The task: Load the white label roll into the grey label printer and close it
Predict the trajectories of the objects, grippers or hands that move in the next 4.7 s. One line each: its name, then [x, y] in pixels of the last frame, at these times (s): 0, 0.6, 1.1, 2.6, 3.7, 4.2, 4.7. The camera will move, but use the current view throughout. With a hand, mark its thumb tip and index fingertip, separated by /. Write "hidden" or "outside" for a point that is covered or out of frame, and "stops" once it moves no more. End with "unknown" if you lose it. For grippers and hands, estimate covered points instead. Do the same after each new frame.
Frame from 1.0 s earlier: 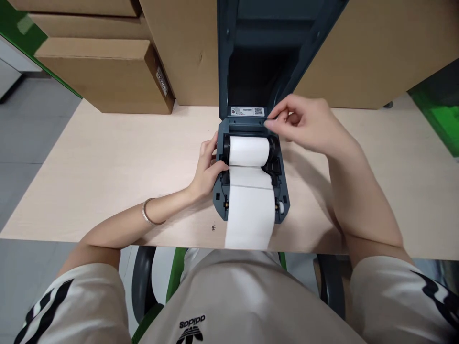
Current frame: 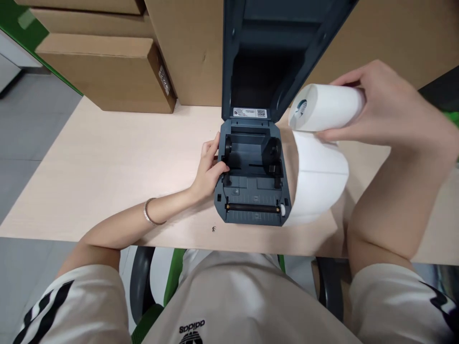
grey label printer lid: [271, 50] [271, 50] [271, 50] [271, 50] [274, 45] [303, 89] [257, 167]
large white label roll: [327, 108] [293, 131] stops
small white paper roll: [321, 141] [321, 141] [316, 140] [247, 162] stops
left hand: [223, 167]/[226, 132] [222, 168]/[225, 132] [222, 167]/[225, 132] [226, 169]/[227, 132] [226, 144]/[231, 128] [207, 134]/[226, 133] [220, 149]/[227, 126]
right hand: [306, 131]/[320, 100] [311, 121]/[320, 110] [309, 143]/[307, 142] [255, 194]/[239, 194] [305, 60]/[326, 1] [428, 48]/[280, 40] [284, 218]/[257, 140]

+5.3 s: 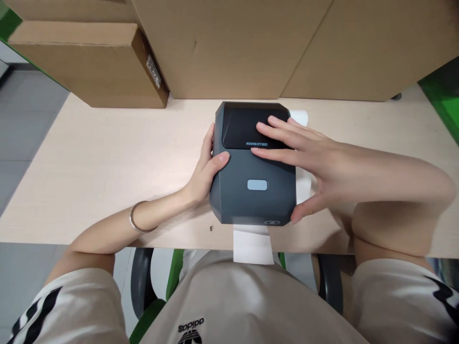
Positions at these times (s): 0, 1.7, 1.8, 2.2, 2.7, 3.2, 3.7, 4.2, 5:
grey label printer lid: [255, 164] [271, 41] [262, 49] stops
large white label roll: [298, 118] [298, 118] [298, 118] [298, 118] [298, 118] [298, 118] [298, 118] [288, 124] [268, 133]
small white paper roll: [245, 158] [245, 158] [245, 158] [245, 158] [244, 161] [310, 129] [313, 135] [316, 142] [316, 142]
left hand: [221, 156]/[220, 122] [230, 161]/[218, 129] [231, 162]/[219, 130] [228, 160]/[221, 129] [222, 157]/[224, 128] stops
right hand: [282, 217]/[254, 150] [311, 90]/outside [307, 84]/outside [265, 120]/[258, 97] [248, 155]/[242, 159] [310, 136]/[302, 116] unknown

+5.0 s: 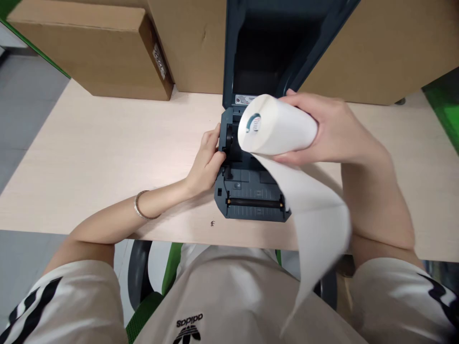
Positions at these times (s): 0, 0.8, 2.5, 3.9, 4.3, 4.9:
grey label printer lid: [274, 44] [274, 44] [298, 122] [260, 159] [267, 155] [270, 105]
large white label roll: [278, 127] [254, 145] stops
left hand: [224, 152]/[228, 122] [226, 150]/[227, 122] [203, 125]/[234, 123] [212, 130]/[236, 124] unknown
right hand: [273, 149]/[260, 113] [256, 228]/[239, 173] [405, 41]/[324, 33] [290, 189]/[265, 140] [297, 187]/[271, 139] unknown

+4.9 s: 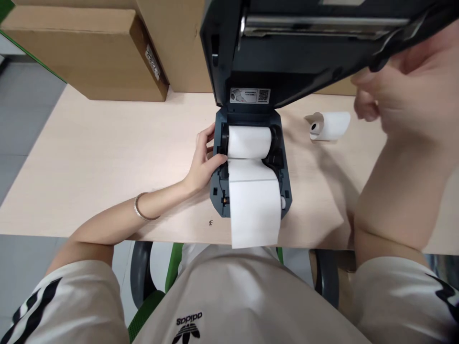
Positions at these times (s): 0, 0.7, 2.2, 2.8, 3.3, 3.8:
grey label printer lid: [263, 102] [265, 39] stops
large white label roll: [250, 142] [250, 142] [294, 123] [297, 127] [297, 127] hidden
small white paper roll: [323, 127] hidden hidden hidden [327, 126] [251, 146]

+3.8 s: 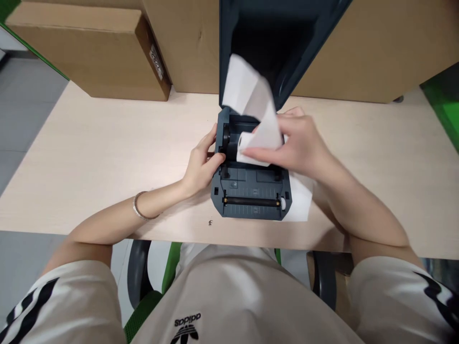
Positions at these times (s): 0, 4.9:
grey label printer lid: [269, 43] [309, 88]
left hand: [224, 155]/[225, 123] [222, 146]/[223, 122]
right hand: [239, 149]/[257, 146] [295, 129]/[299, 64]

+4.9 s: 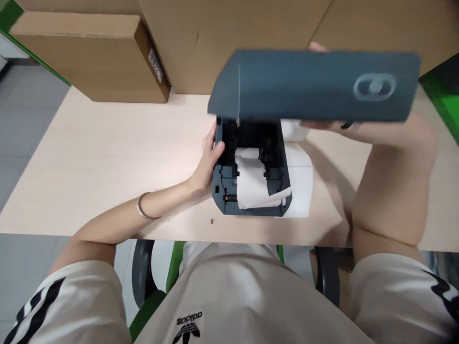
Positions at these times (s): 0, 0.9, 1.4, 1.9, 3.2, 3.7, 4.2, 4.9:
grey label printer lid: [305, 86] [263, 46] stops
large white label roll: [293, 130] [293, 130] [293, 130] [293, 130] [293, 130] [293, 130] [324, 116] [253, 137]
small white paper roll: [247, 154] [247, 154] [247, 154] [263, 138] hidden [320, 151] stops
left hand: [221, 145]/[222, 122] [230, 156]/[220, 120] [223, 153]/[222, 121] stops
right hand: [293, 127]/[295, 62] [288, 92]/[317, 59] [252, 146]/[240, 149] [262, 147]/[260, 133] unknown

